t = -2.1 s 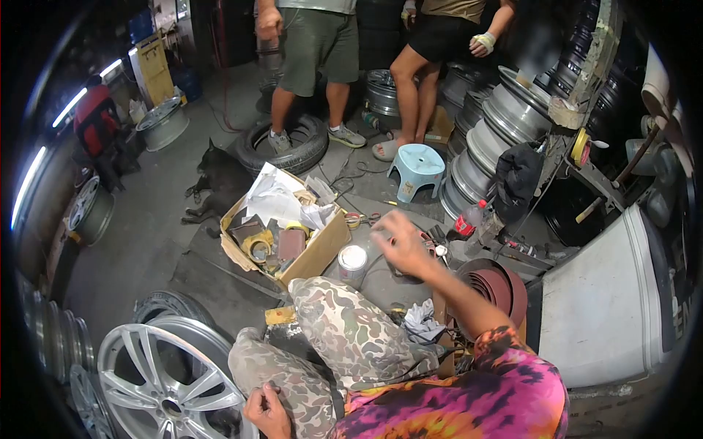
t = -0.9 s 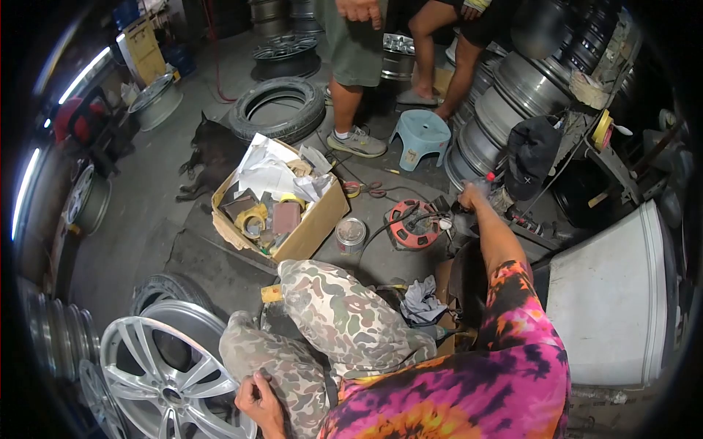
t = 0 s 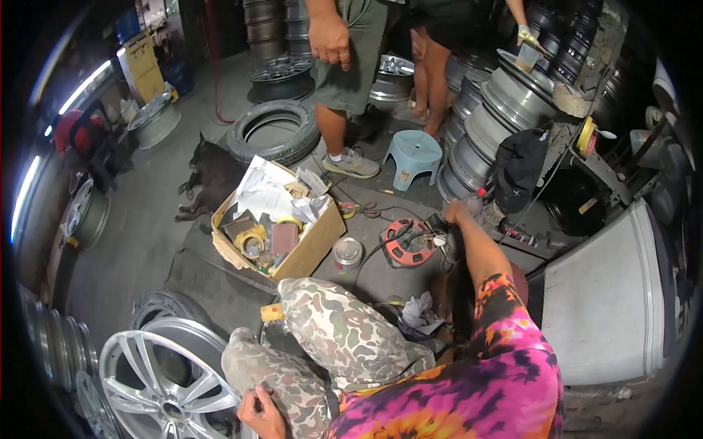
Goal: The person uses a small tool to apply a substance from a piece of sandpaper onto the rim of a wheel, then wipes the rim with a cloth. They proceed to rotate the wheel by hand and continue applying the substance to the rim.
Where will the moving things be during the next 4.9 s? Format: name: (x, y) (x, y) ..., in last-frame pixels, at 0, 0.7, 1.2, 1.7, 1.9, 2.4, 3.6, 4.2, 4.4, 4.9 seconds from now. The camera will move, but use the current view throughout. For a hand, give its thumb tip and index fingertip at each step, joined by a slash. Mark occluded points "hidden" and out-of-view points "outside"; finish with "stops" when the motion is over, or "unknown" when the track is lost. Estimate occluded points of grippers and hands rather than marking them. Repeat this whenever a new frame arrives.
left hand: (257, 387)/(265, 396) (253, 390)/(260, 396) (249, 389)/(257, 395) (239, 353)/(242, 357) (243, 332)/(246, 341) (248, 328)/(249, 337) (244, 339)/(247, 349) (243, 338)/(244, 351) (242, 340)/(243, 353) (230, 347)/(237, 363)
right hand: (441, 211)/(447, 201) (387, 274)/(387, 265) (388, 285)/(385, 276) (337, 277)/(333, 264) (343, 269)/(341, 258) (372, 263)/(371, 253) (359, 269)/(359, 260) (357, 269)/(357, 260) (365, 256)/(365, 248) (434, 210)/(439, 193)

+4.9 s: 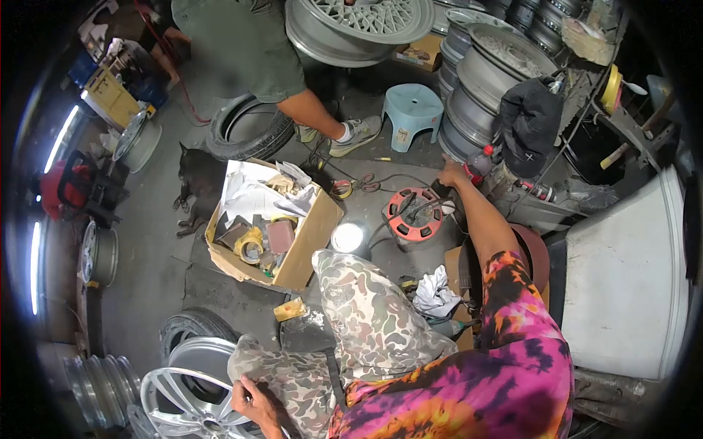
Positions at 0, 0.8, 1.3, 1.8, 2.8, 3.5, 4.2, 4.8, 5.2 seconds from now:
left hand: (242, 376)/(252, 388) (251, 374)/(259, 387) (251, 372)/(261, 383) (251, 371)/(260, 384) (256, 352)/(261, 364) (255, 364)/(259, 375) (245, 356)/(251, 365) (249, 344)/(247, 359) (272, 388)/(275, 399)
right hand: (438, 175)/(442, 154) (444, 168)/(448, 159) (441, 170)/(449, 160) (441, 165)/(448, 160) (426, 287)/(425, 280) (424, 287)/(423, 275) (350, 281)/(337, 265) (334, 294)/(339, 282) (617, 164)/(616, 173)

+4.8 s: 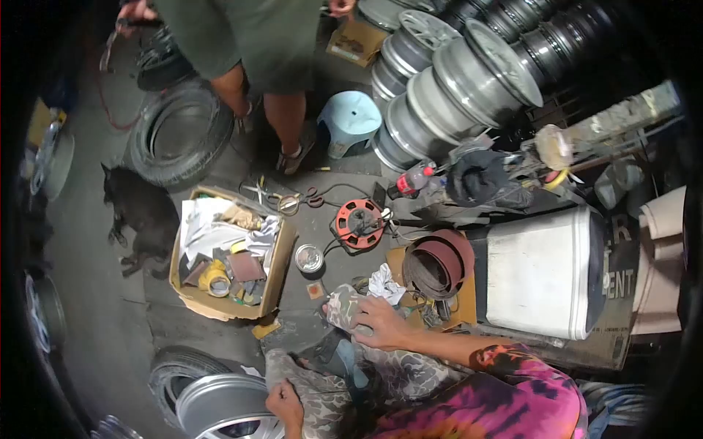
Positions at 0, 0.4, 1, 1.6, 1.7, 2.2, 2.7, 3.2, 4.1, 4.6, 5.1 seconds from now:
left hand: (285, 383)/(288, 394) (317, 406)/(322, 412) (480, 144)/(460, 153) (515, 90)/(522, 76) (509, 95)/(516, 77) (538, 84)/(540, 67) (333, 410)/(319, 411) unknown
right hand: (358, 335)/(359, 326) (541, 244)/(538, 246) (545, 170)/(546, 174) (545, 161)/(549, 151) (538, 164)/(538, 168) (550, 149)/(552, 162) (548, 158)/(549, 149) (548, 162)/(549, 156) (481, 311)/(477, 313) (413, 399)/(416, 390) (403, 417)/(403, 403)

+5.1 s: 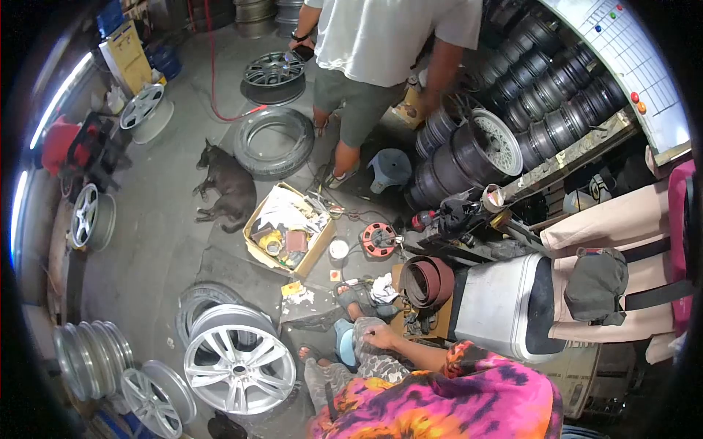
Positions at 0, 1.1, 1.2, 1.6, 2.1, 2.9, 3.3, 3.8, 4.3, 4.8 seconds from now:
right hand: (362, 339)/(366, 335) (364, 338)/(366, 333) (360, 341)/(363, 337) (347, 366)/(350, 362) (312, 360)/(315, 357) (284, 281)/(286, 277) (269, 325)/(271, 321) (263, 337)/(263, 320) (266, 335)/(266, 330) (228, 325)/(228, 317)

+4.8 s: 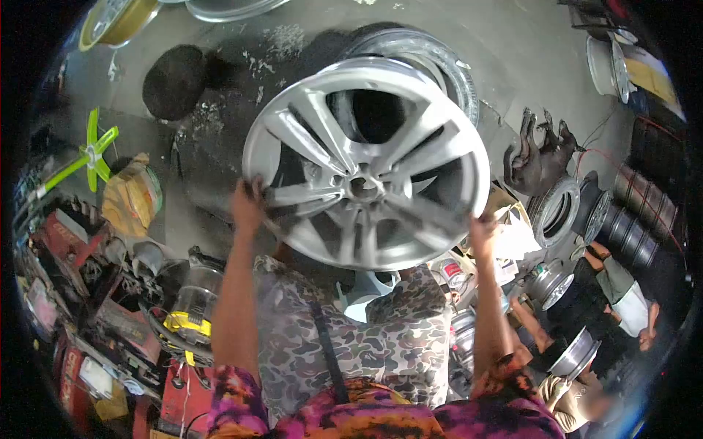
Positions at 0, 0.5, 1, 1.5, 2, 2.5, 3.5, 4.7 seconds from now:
silver five-twin-spoke alloy wheel: (365, 176) (366, 155) (367, 139) (375, 157) (375, 163) (377, 171) stops

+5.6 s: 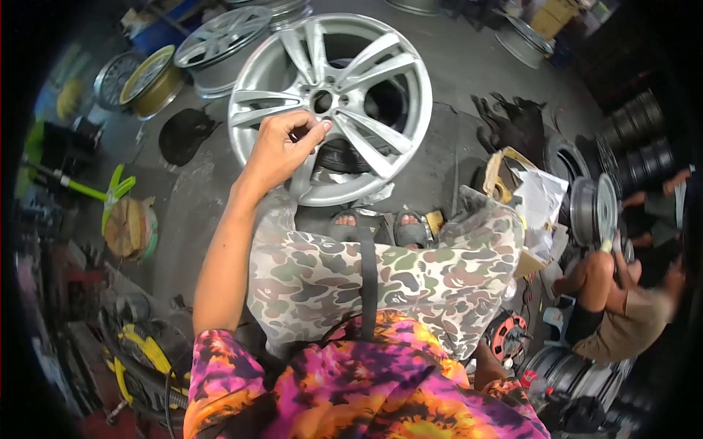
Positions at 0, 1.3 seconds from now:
left hand: (327, 127)/(316, 141) (595, 303)/(606, 282)
right hand: (453, 350)/(469, 339) (573, 314)/(625, 271)

